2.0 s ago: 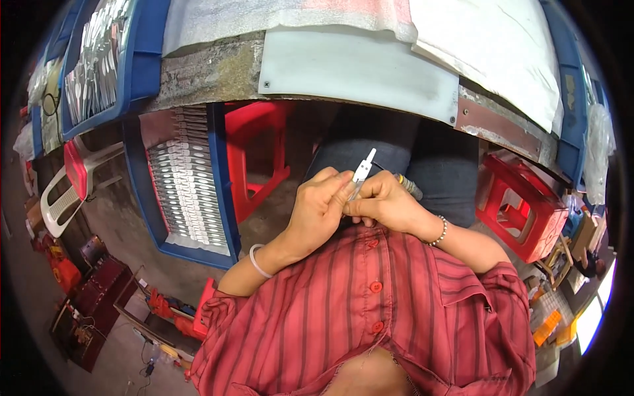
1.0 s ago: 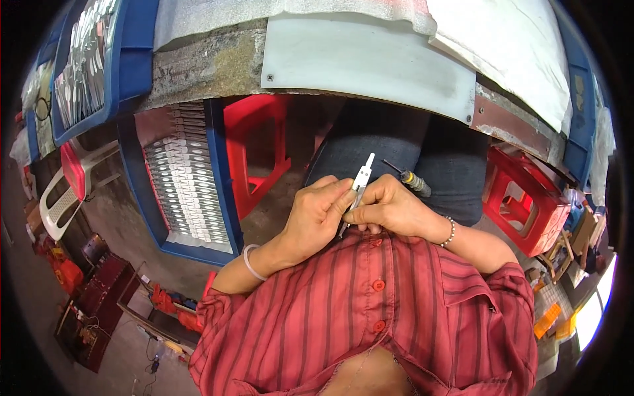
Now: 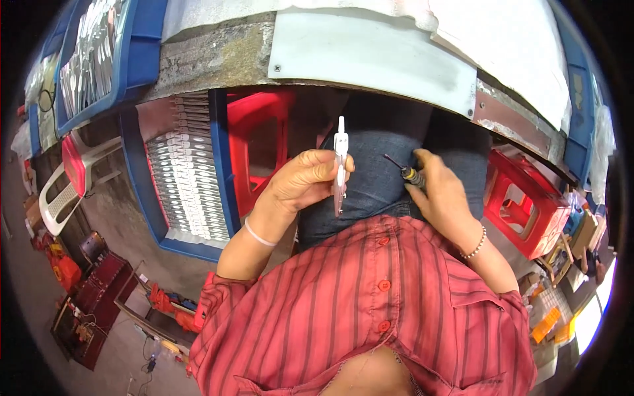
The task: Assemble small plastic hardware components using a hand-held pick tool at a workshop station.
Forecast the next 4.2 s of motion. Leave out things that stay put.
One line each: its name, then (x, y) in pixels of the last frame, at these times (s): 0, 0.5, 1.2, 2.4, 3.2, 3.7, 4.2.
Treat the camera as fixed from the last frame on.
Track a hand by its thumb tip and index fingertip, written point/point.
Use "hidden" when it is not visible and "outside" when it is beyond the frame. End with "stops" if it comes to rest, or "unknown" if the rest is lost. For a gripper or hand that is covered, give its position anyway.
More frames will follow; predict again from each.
metal drawing compass with white head: (341, 166) (367, 199) (376, 173) (376, 164) (374, 152) (371, 156) (372, 159)
screwdriver with yellow and black handle: (411, 175) (404, 143) (430, 179) (415, 184) (406, 165) (409, 171) (420, 175)
left hand: (333, 166)/(350, 170) (373, 202)/(375, 214) (384, 172)/(392, 179) (382, 167)/(377, 170) (378, 160)/(370, 164) (378, 160)/(381, 173) (379, 162)/(380, 174)
right hand: (419, 176)/(420, 155) (397, 148)/(388, 146) (443, 201)/(442, 172) (418, 197)/(408, 172) (405, 172)/(395, 158) (427, 203)/(416, 177) (428, 184)/(415, 166)

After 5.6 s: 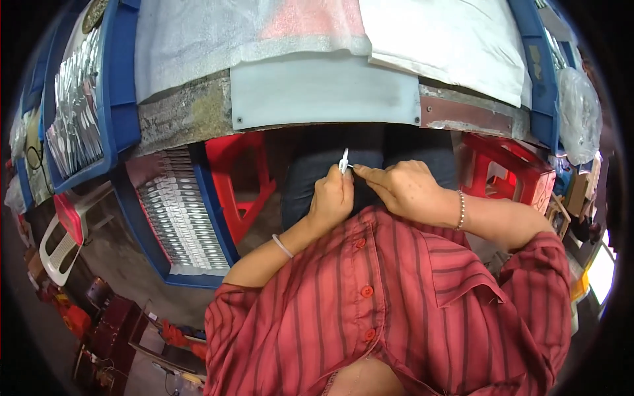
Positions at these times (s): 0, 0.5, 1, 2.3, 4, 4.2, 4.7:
metal drawing compass with white head: (343, 168) (340, 183) (286, 249) (157, 168) hidden hidden hidden
screwdriver with yellow and black handle: (361, 168) (372, 183) hidden hidden hidden hidden (391, 151)
left hand: (348, 171)/(346, 175) (332, 168)/(357, 175) (268, 204)/(314, 185) (215, 226)/(209, 221) (216, 226)/(209, 221) (226, 235)/(216, 231) (347, 161)/(314, 126)
right hand: (377, 185)/(362, 168) (393, 197)/(379, 180) (308, 238)/(300, 235) (160, 165)/(160, 160) (158, 176)/(156, 170) (292, 165)/(286, 156) (383, 163)/(384, 152)

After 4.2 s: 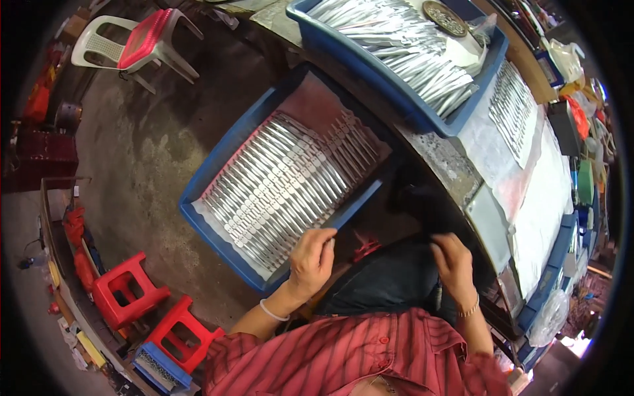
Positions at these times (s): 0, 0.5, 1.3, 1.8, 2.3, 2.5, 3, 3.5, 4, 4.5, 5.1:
screwdriver with yellow and black handle: hidden (454, 284) (431, 280) (431, 279) (436, 274) (433, 278) (448, 283) (459, 282) (461, 291) (456, 300) (444, 299)
metal drawing compass with white head: hidden hidden hidden hidden (522, 87) (522, 90) (464, 258) (425, 297) (432, 279) (430, 280) (425, 279)
left hand: (331, 242)/(332, 231) (439, 270)/(437, 234) (517, 92)/(523, 92) (517, 87)/(520, 88) (514, 91)/(522, 90) (514, 87)/(518, 90) (470, 259)/(467, 255) (430, 299)/(426, 303) (436, 281)/(432, 289) (433, 284)/(430, 292) (428, 284)/(420, 286)
right hand: (437, 248)/(438, 240) (444, 287)/(449, 281) (428, 281)/(423, 279) (426, 280)/(423, 276) (432, 277)/(429, 274) (428, 279)/(425, 277) (444, 286)/(446, 281) (457, 279)/(453, 276) (452, 295)/(463, 277) (451, 318)/(460, 300) (443, 309)/(448, 296)

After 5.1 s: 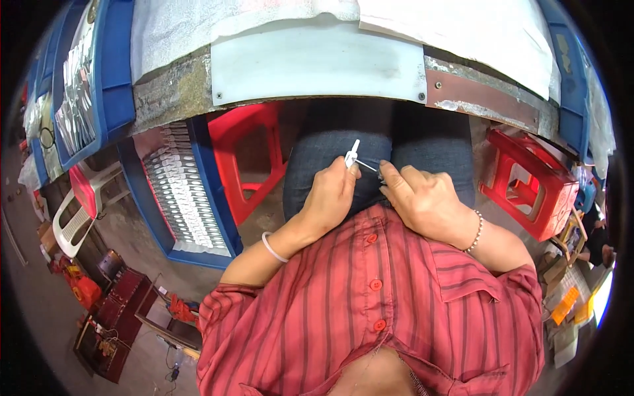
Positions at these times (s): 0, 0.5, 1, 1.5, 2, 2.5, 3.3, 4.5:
screwdriver with yellow and black handle: (384, 175) (388, 166) (371, 159) (371, 156) (385, 166) (383, 169) (367, 157) (377, 168)
metal drawing compass with white head: (350, 162) (350, 157) (353, 154) (360, 153) (355, 153) stops
right hand: (394, 189)/(386, 169) (390, 171)/(381, 153) (387, 180)/(375, 156) (384, 174)/(372, 156) (404, 197)/(386, 169) (398, 185)/(377, 163) (384, 178)/(367, 156) (395, 197)/(375, 167)

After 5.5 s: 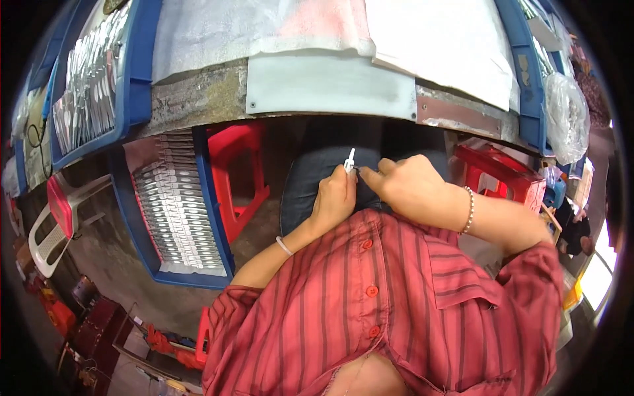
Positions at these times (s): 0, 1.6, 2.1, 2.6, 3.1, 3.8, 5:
screwdriver with yellow and black handle: (368, 172) (376, 174) (379, 173) (387, 176) (384, 182) (378, 178) (390, 178)
right hand: (387, 189)/(366, 167) (386, 188)/(372, 169) (385, 180)/(373, 165) (387, 182)/(381, 169) (395, 198)/(386, 176) (382, 181)/(380, 170) (370, 176)/(363, 186)

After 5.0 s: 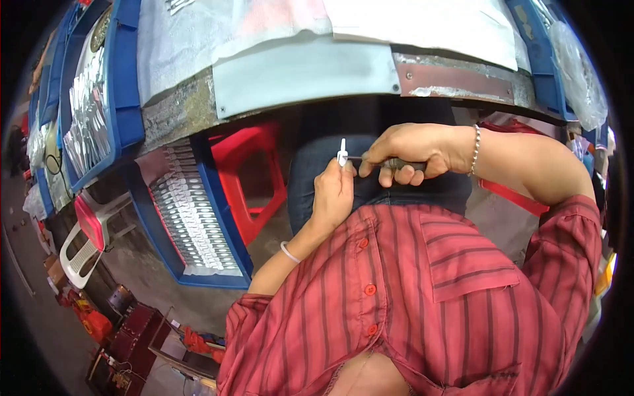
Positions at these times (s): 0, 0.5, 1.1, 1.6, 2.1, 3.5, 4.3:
screwdriver with yellow and black handle: (392, 163) (361, 171) (377, 157) (373, 163) (375, 162) (362, 169) (357, 169)
right hand: (368, 164)/(365, 176) (367, 179)/(373, 168) (384, 182)/(380, 161) (383, 189)/(376, 164) (397, 186)/(384, 162) (359, 171)/(361, 161) (361, 181)/(363, 172)

